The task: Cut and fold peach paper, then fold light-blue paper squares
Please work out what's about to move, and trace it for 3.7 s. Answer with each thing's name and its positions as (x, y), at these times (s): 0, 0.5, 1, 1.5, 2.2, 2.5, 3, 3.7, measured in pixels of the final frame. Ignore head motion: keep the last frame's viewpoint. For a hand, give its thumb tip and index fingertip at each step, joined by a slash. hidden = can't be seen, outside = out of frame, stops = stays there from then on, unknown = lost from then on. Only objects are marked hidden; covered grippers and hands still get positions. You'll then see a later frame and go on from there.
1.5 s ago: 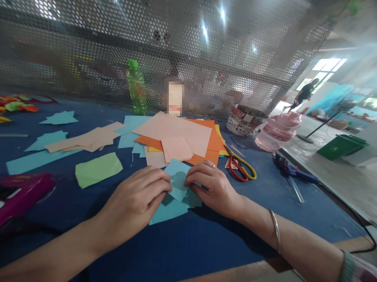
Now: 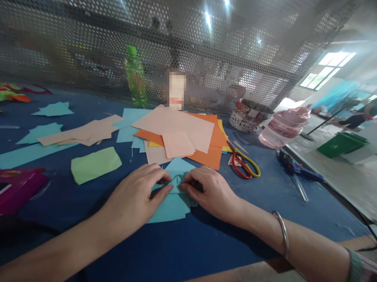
left hand: (173, 185)/(168, 187) (172, 186)/(160, 193) (169, 187)/(155, 194) (170, 187)/(163, 184) (170, 186)/(166, 191) (169, 188)/(166, 192) (164, 187)/(163, 193) (170, 187)/(167, 192)
right hand: (183, 186)/(188, 189) (183, 187)/(188, 188) (184, 187)/(188, 188) (181, 190)/(181, 180) (182, 190)/(184, 189) (184, 188)/(183, 188) (182, 188)/(173, 181) (182, 188)/(180, 189)

